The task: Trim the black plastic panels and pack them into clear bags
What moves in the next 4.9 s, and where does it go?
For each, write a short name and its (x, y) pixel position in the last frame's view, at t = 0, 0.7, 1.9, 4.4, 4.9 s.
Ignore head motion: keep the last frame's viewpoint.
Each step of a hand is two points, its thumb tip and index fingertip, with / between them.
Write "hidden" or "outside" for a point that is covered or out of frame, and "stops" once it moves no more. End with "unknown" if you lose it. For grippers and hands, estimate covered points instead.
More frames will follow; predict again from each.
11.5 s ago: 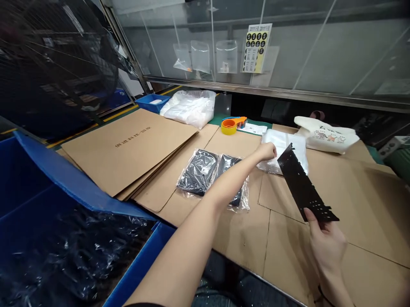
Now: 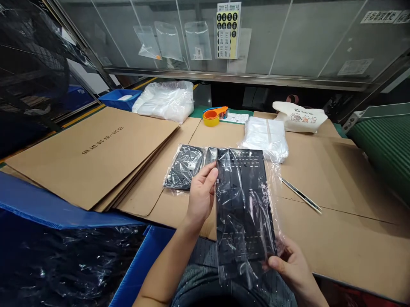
black perforated plastic panel: (243, 209) (246, 207) hidden (180, 167) (180, 167)
black perforated plastic panel: hidden hidden hidden (266, 183) (224, 215)
silver utility knife: (301, 195) (301, 195) (301, 195) (301, 195) (295, 189)
clear plastic bag: (246, 213) (249, 212) hidden (179, 168) (179, 168)
left hand: (218, 167)/(222, 162) (223, 174)/(230, 173) unknown
right hand: (270, 256)/(259, 242) (272, 262)/(258, 238) (257, 229)/(252, 217) (310, 186)/(307, 189) (289, 188)/(296, 193)

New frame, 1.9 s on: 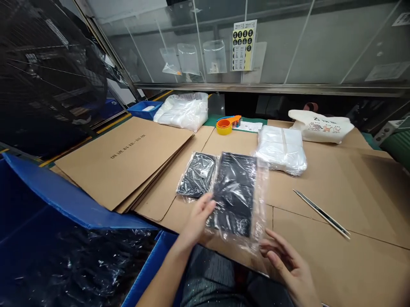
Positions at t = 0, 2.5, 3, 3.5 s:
black perforated plastic panel: hidden (282, 198) (235, 229) (238, 248)
silver utility knife: (322, 214) (322, 214) (316, 205) (280, 238)
right hand: (271, 249)/(266, 233) (336, 208)/(331, 210) (309, 204)/(317, 211) (313, 259)/(283, 223)

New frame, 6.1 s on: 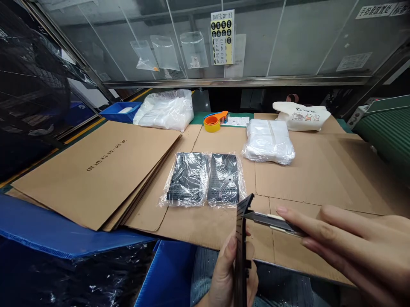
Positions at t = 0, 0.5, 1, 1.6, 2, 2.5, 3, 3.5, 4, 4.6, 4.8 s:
black perforated plastic panel: (241, 253) (241, 253) (245, 229) (249, 211) (273, 216) (285, 221) (282, 223) (262, 216) (260, 205) (280, 207) (323, 174)
silver utility knife: hidden hidden (285, 233) hidden hidden hidden hidden (300, 207) stops

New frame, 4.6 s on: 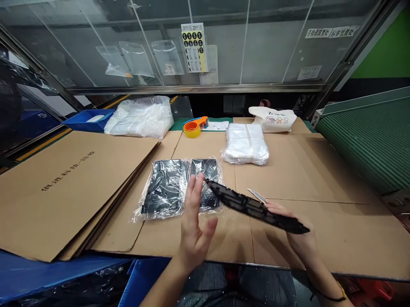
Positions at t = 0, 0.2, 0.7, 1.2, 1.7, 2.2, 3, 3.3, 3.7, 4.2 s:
black perforated plastic panel: (255, 207) (291, 171) (310, 168) (275, 167) (263, 166) (272, 175) (273, 205) (274, 203) (259, 208) (260, 197)
clear plastic bag: hidden hidden hidden hidden (244, 146) (243, 147) (249, 169) (252, 171) (238, 177) (240, 179)
left hand: (215, 213)/(201, 182) (234, 175)/(241, 165) (235, 151)/(238, 156) (243, 150)/(240, 151) (243, 145)/(240, 148) (236, 155)/(235, 153) (246, 178)/(250, 169) (246, 183)/(254, 173) (252, 187)/(262, 181) (268, 202)/(279, 196)
right hand: (277, 215)/(271, 213) (296, 199)/(295, 199) (306, 195)/(303, 198) (285, 192)/(281, 193) (274, 187)/(272, 193) (284, 196)/(280, 201) (281, 229)/(280, 225) (278, 233)/(277, 235) (268, 234)/(268, 236) (269, 231)/(267, 232)

